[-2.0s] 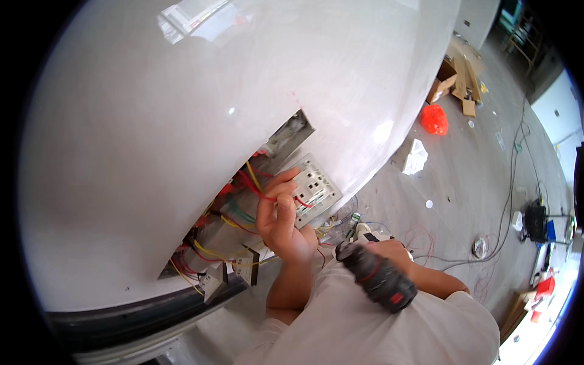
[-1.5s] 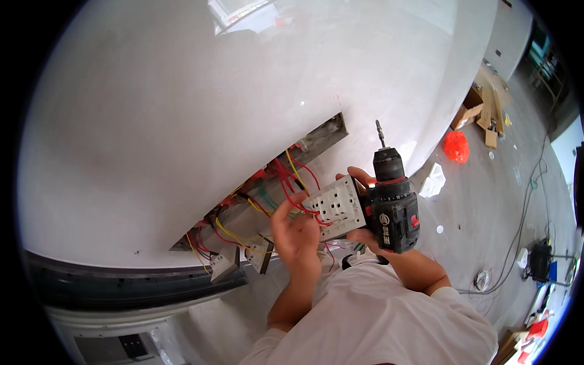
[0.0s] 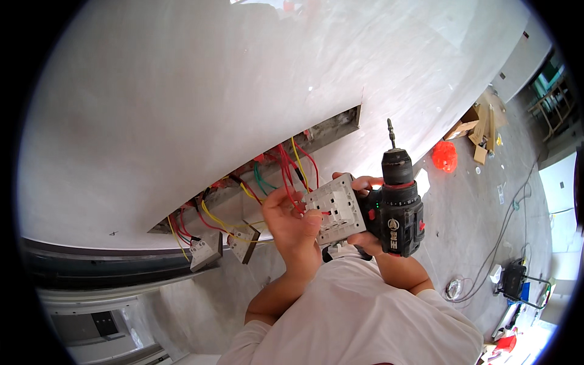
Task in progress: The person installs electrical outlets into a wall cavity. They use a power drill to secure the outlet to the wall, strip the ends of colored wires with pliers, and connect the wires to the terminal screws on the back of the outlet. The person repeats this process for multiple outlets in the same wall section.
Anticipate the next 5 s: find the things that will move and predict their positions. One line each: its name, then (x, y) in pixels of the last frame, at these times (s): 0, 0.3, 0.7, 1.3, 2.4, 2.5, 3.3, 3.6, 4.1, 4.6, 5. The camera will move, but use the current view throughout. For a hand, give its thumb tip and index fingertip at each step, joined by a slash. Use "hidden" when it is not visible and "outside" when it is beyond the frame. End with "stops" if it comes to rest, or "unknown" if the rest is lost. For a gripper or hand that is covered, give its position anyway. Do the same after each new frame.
black and red cordless drill: (400, 204) (397, 215) (372, 277) (366, 277) (360, 274) (359, 273) (353, 274) (349, 277) (386, 271) (384, 226) (371, 225)
white square electrical outlet: (335, 210) (336, 207) (343, 193) (342, 197) (337, 193) (337, 193) (331, 196) (328, 197) (321, 203) (332, 229) (317, 236)
left hand: (311, 213)/(288, 185) (317, 210)/(324, 190) (319, 199)/(324, 178) (315, 201)/(323, 182) (312, 200)/(316, 182) (312, 200)/(317, 182) (315, 203)/(317, 186) (315, 207)/(314, 188) (305, 216)/(305, 189) (293, 206)/(328, 187) (337, 253)/(286, 196)
right hand: (352, 245)/(368, 177) (350, 253)/(366, 183) (345, 291)/(351, 256) (342, 284)/(343, 245) (338, 282)/(347, 262) (337, 283)/(346, 261) (335, 283)/(342, 260) (336, 280)/(338, 255) (361, 280)/(355, 260) (336, 240)/(352, 196) (334, 239)/(339, 210)

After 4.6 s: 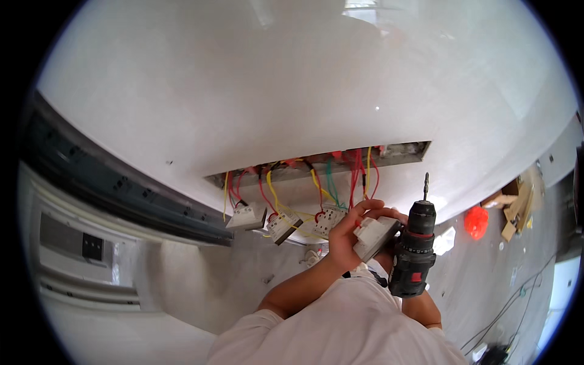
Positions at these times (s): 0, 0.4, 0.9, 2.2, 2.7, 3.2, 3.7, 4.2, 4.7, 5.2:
black and red cordless drill: (415, 251) (403, 250) (430, 256) outside outside (472, 353) (519, 320) (545, 294) (558, 259) (564, 206)
white square electrical outlet: (375, 236) (359, 239) (369, 213) (367, 218) (367, 218) hidden hidden hidden hidden hidden
left hand: (348, 207)/(381, 202) (368, 261)/(344, 197) (371, 227)/(367, 193) (319, 298)/(313, 293) (379, 298)/(376, 295) (440, 261)/(437, 258) (514, 228)/(511, 227) (528, 236)/(525, 235) (554, 186)/(553, 187) (549, 185)/(548, 186)
right hand: (371, 250)/(398, 217) (368, 250)/(381, 227) (403, 251)/(425, 236) outside outside (462, 357)/(461, 360) (503, 323)/(501, 326) (539, 294)/(538, 298) (553, 265)/(552, 266) (562, 207)/(562, 209)

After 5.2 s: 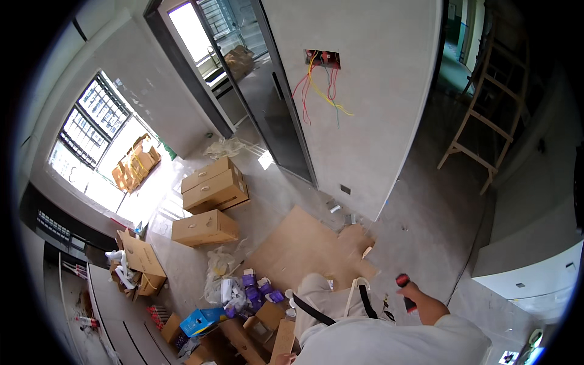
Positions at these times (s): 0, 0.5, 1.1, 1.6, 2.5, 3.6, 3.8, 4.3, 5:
black and red cordless drill: (405, 287) (373, 245) (319, 221) (315, 219) (315, 219) (315, 219) (315, 219) hidden hidden
single red wire lead: (304, 95) (304, 95) (304, 95) (304, 95) (304, 95) (289, 85) (287, 82) hidden hidden
left hand: (289, 349)/(290, 350) (264, 251)/(262, 252) (277, 249)/(276, 248) (278, 242)/(278, 243) (276, 165)/(276, 162) (277, 113)/(276, 113) (285, 127)/(285, 127) (320, 165)/(322, 163) (398, 259)/(398, 256)
right hand: (397, 294)/(402, 290) (371, 253)/(378, 249) (324, 229)/(327, 223) (319, 239)/(323, 231) (330, 237)/(325, 246) (341, 233)/(339, 233) (326, 233)/(325, 235) (286, 261)/(280, 261) (315, 348)/(312, 346)

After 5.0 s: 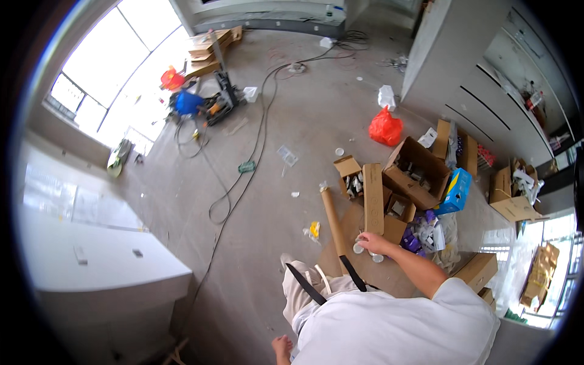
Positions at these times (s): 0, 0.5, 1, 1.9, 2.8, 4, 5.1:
green-handled pliers: hidden hidden hidden (394, 65) (394, 65) (394, 65) (399, 39)
long loose red wire: hidden (349, 63) (349, 63) (349, 63) (349, 63) (351, 64) (355, 38)
left hand: (286, 334)/(287, 336) (228, 176)/(228, 178) (274, 111)/(274, 113) (326, 25)/(325, 26) (376, 37)/(376, 37) (374, 64)/(375, 64) (355, 19)/(354, 18)
right hand: (357, 244)/(359, 240) (372, 215)/(371, 220) (401, 133)/(400, 135) (395, 78)/(397, 80) (404, 72)/(405, 74) (390, 75)/(391, 78) (402, 42)/(403, 42)

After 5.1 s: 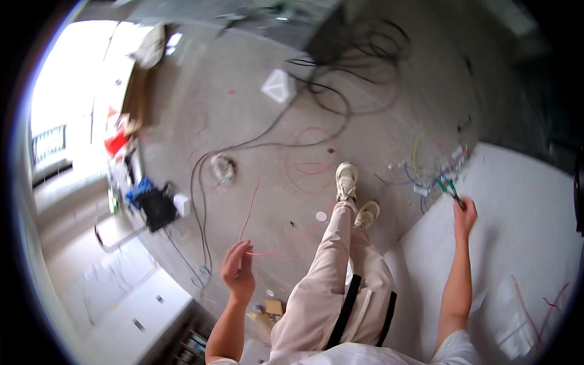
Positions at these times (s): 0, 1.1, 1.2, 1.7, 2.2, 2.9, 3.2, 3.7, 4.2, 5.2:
green-handled pliers: (453, 193) (115, 252) (108, 254) (154, 349) outside outside outside outside outside outside
long loose red wire: (269, 253) (188, 316) (188, 313) (201, 338) (218, 357) outside outside outside outside outside
left hand: (248, 252)/(247, 243) outside outside (281, 362)/(279, 362) outside outside outside outside outside outside
right hand: (457, 200)/(460, 198) (94, 246)/(95, 244) (90, 253)/(91, 251) (159, 348)/(160, 349) outside outside outside outside outside outside

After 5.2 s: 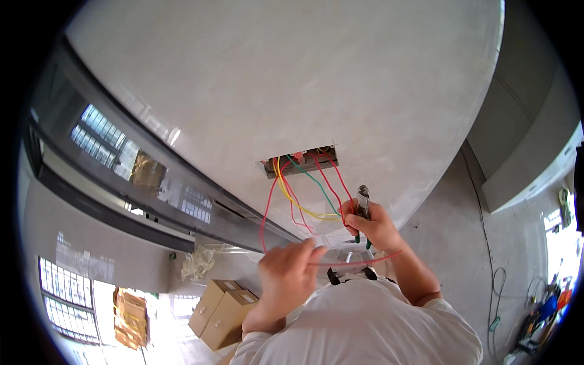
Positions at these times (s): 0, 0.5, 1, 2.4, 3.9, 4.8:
green-handled pliers: (364, 212) (364, 207) (359, 212) (351, 229) stops
long loose red wire: (324, 265) (314, 186) (348, 235) (344, 240) (342, 232) (338, 242)
pair of red wire leads: (338, 190) (334, 183) (331, 186) (321, 195) (324, 191) (327, 190)
left hand: (319, 251)/(312, 244) (322, 197)/(322, 199) (340, 230)/(339, 214) (327, 232)/(328, 226) (332, 231)/(331, 225) (352, 230)/(322, 239)
right hand: (348, 217)/(346, 217) (343, 210)/(350, 209) (340, 215)/(342, 215) (354, 240)/(345, 208) stops

